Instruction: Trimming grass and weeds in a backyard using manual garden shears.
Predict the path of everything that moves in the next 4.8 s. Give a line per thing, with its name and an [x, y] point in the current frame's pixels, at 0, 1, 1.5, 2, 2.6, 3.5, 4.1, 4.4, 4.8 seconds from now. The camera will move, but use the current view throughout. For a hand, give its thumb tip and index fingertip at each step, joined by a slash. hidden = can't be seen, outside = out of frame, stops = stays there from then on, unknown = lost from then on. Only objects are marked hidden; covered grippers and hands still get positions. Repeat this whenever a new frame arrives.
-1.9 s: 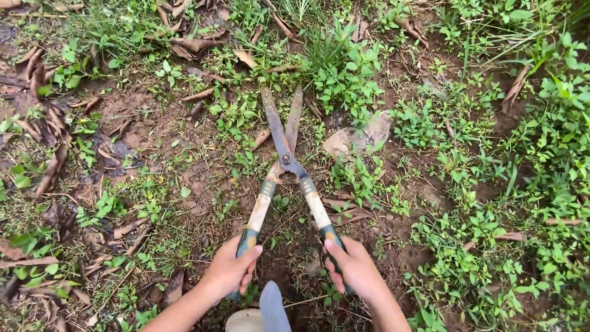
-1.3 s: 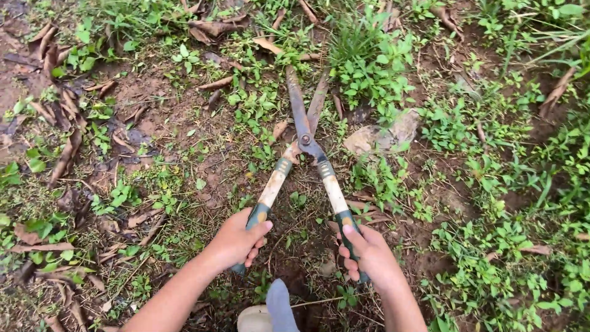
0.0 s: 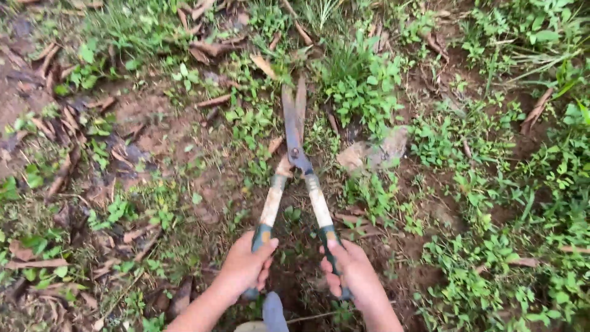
garden shears with green and white handles: [295, 155] [195, 173] [258, 153] [249, 171] [280, 170] [277, 164] [260, 212] [266, 201] [268, 206]
left hand: [277, 243]/[275, 247] [238, 271]/[235, 274] [273, 247]/[272, 247] [248, 287]/[244, 280] [280, 272]/[276, 269] [273, 266]/[272, 263] [201, 302]/[197, 309] [239, 304]/[242, 309] [259, 313]/[258, 318]
right hand: [325, 241]/[316, 254] [258, 260]/[260, 269] [286, 234]/[284, 243] [299, 265]/[300, 278] [316, 261]/[314, 273] [321, 252]/[316, 261] [316, 302]/[314, 302] [295, 289]/[295, 303] [293, 297]/[287, 304]

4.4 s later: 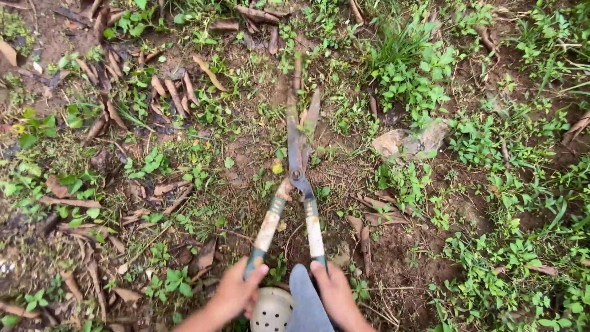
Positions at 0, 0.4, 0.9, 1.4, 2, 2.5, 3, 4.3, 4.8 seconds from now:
garden shears with green and white handles: [297, 176] [298, 181] [283, 191] [287, 164] [290, 131] [286, 124] [293, 107] [276, 73] [280, 85]
left hand: [261, 271]/[262, 276] [279, 282]/[277, 287] [254, 294]/[254, 293] [260, 261]/[260, 269] [284, 217]/[285, 222] [275, 216]/[274, 224] [280, 195]/[279, 201] [237, 157]/[229, 164] [277, 169]/[272, 176]
right hand: [316, 265]/[314, 279] [313, 271]/[306, 279] [326, 274]/[323, 289] [312, 251]/[314, 262] [299, 206]/[297, 218] [305, 206]/[306, 217] [302, 183]/[302, 194] [315, 134]/[310, 153] [312, 151]/[310, 164]

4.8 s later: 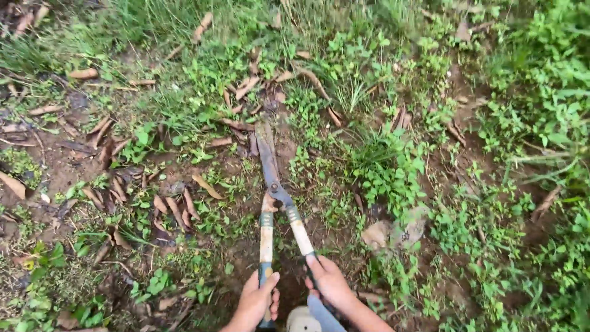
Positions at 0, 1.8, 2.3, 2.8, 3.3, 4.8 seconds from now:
garden shears with green and white handles: [275, 189] [299, 216] [218, 202] [182, 191] [199, 171] [184, 140]
left hand: [276, 272]/[272, 279] [306, 309]/[305, 313] [219, 300]/[215, 301] [183, 286]/[188, 279] [197, 251]/[206, 253] [190, 214]/[198, 216]
right hand: [308, 256]/[307, 269] [332, 297]/[335, 300] [278, 261]/[285, 272] [248, 234]/[250, 246] [262, 216]/[265, 224] [242, 174]/[249, 189]

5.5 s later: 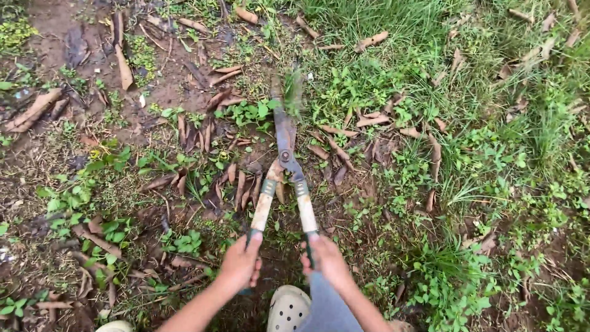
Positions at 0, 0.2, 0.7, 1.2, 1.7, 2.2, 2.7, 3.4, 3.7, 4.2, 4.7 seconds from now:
garden shears with green and white handles: [286, 158] [293, 156] [292, 154] [299, 173] [194, 198] [279, 183] [223, 191] [256, 189] [251, 186] [249, 200] [270, 177]
left hand: [261, 235]/[266, 249] [272, 237]/[278, 252] [258, 230]/[266, 241] [259, 260]/[263, 262] [228, 289]/[228, 299] [271, 271]/[271, 277] [234, 294]/[235, 302] [246, 276]/[255, 281] [247, 276]/[252, 292] [236, 290]/[247, 300] [257, 271]/[267, 277]
right hand: [311, 235]/[301, 247] [310, 236]/[299, 251] [322, 229]/[310, 249] [344, 250]/[338, 271] [262, 258]/[265, 270] [316, 252]/[316, 265] [287, 264]/[288, 273] [287, 263]/[284, 277] [290, 258]/[285, 270] [298, 268]/[301, 279] [309, 257]/[313, 270]

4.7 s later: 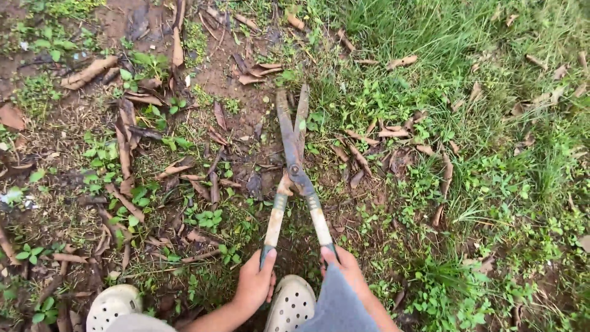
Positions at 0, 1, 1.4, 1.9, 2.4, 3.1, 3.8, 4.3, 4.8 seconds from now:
garden shears with green and white handles: [295, 171] [294, 165] [296, 170] [288, 169] [319, 171] [317, 169] [310, 158] [317, 156] [320, 148]
left hand: [271, 257]/[279, 264] [274, 245]/[278, 255] [279, 249]/[282, 261] [286, 252]/[290, 265] [286, 246]/[288, 249] [292, 247]/[292, 254] [290, 237]/[295, 251] [278, 222]/[282, 229] [282, 214]/[287, 226]
right hand: [322, 251]/[323, 264] [314, 244]/[310, 256] [303, 248]/[301, 264] [302, 251]/[303, 262] [339, 251]/[340, 267] [332, 248]/[330, 267] [325, 234]/[322, 251] [342, 226]/[341, 241] [334, 217]/[327, 233]

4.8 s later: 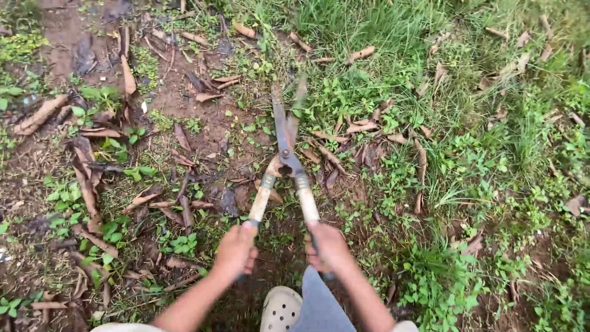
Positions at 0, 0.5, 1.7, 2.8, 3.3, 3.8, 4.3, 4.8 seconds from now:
garden shears with green and white handles: [286, 155] [280, 150] [274, 77] [274, 63] [273, 68] [219, 78] [188, 31] [188, 28]
left hand: [257, 228]/[263, 238] [259, 226]/[268, 239] [214, 137]/[217, 131] [219, 119]/[220, 131] [218, 119]/[215, 131] [165, 142]/[168, 152] [149, 103]/[146, 113] [142, 96]/[149, 104]
right hand: [310, 223]/[304, 240] [295, 223]/[287, 241] [299, 146]/[294, 164] [271, 135]/[253, 146] [263, 137]/[246, 149] [245, 139]/[240, 156] [212, 98]/[204, 112] [210, 98]/[200, 113]

